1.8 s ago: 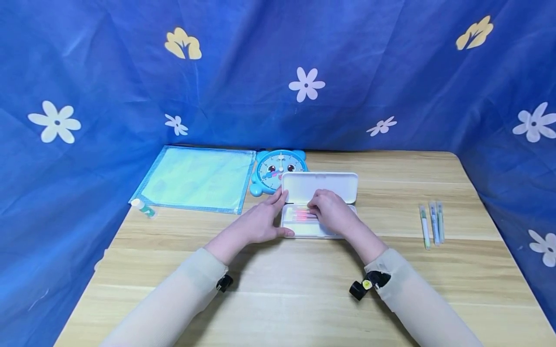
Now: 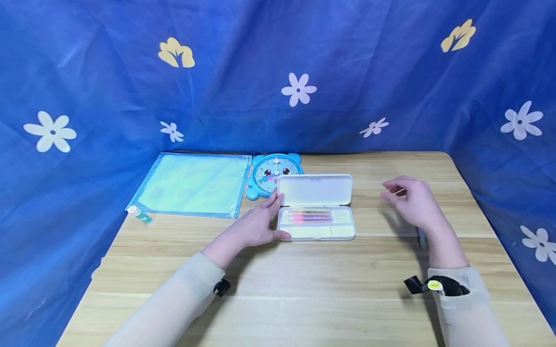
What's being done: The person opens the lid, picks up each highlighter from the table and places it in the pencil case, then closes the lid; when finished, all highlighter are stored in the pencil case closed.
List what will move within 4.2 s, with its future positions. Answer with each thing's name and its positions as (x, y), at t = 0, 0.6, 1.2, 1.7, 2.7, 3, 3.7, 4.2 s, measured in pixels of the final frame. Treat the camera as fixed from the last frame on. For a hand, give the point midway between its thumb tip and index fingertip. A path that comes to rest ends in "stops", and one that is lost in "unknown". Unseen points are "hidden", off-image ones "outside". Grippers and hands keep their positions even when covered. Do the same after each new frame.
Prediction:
green highlighter: (421, 236) (421, 236) (418, 227) (409, 222) (366, 200) (330, 210) (307, 229) (304, 232)
right hand: (370, 190) (398, 204) (401, 220) (392, 216) (344, 198) (312, 210) (286, 230) (284, 232)

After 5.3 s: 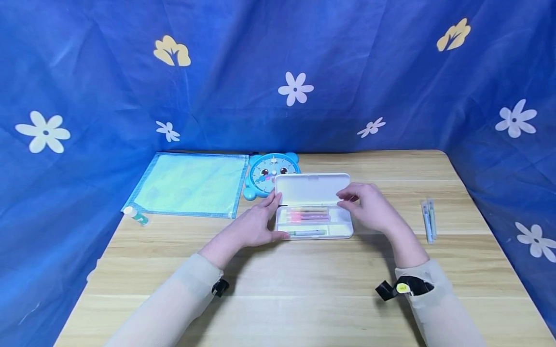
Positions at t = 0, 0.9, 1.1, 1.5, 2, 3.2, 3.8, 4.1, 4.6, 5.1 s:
blue highlighter: (427, 223) (427, 223) (427, 223) (428, 223) (418, 220) (386, 196) (348, 193) (324, 206) (304, 222) (301, 228)
right hand: (324, 200) (398, 200) (407, 206) (411, 216) (403, 217) (371, 195) (332, 195) (307, 207) (289, 222) (284, 229)

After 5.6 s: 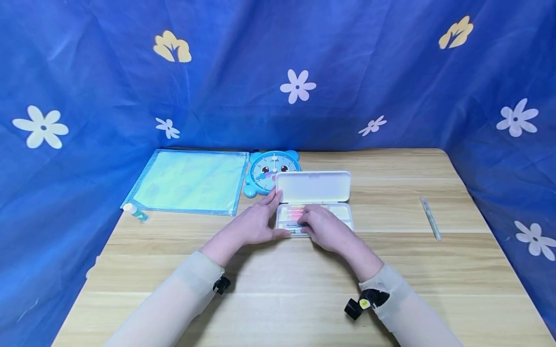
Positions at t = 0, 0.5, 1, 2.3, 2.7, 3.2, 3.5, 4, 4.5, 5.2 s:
gray highlighter: (431, 219) (431, 219) (431, 219) (428, 210) (428, 215) (420, 207) (412, 198) (391, 191) (346, 196) (305, 218)
right hand: (285, 228) (295, 219) (335, 203) (410, 209) (413, 215) (406, 208) (397, 198) (374, 191) (329, 197) (286, 219)

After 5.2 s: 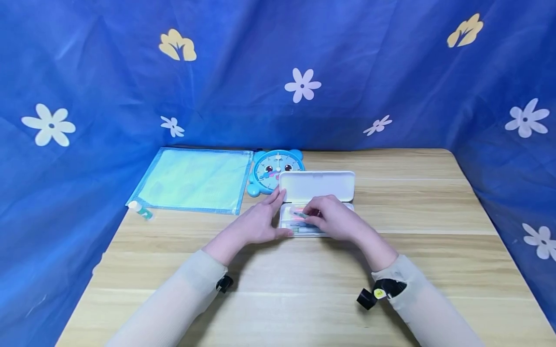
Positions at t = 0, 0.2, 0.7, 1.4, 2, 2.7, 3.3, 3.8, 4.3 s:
right hand: (289, 219) (288, 222) (288, 227) (289, 227) (315, 197) (344, 170) (337, 176) (336, 179) (336, 182)

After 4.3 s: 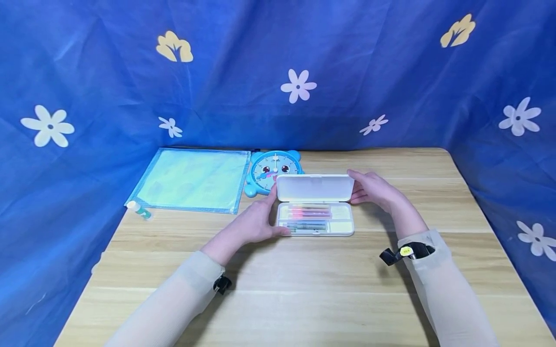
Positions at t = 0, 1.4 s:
right hand: (332, 182) (336, 197)

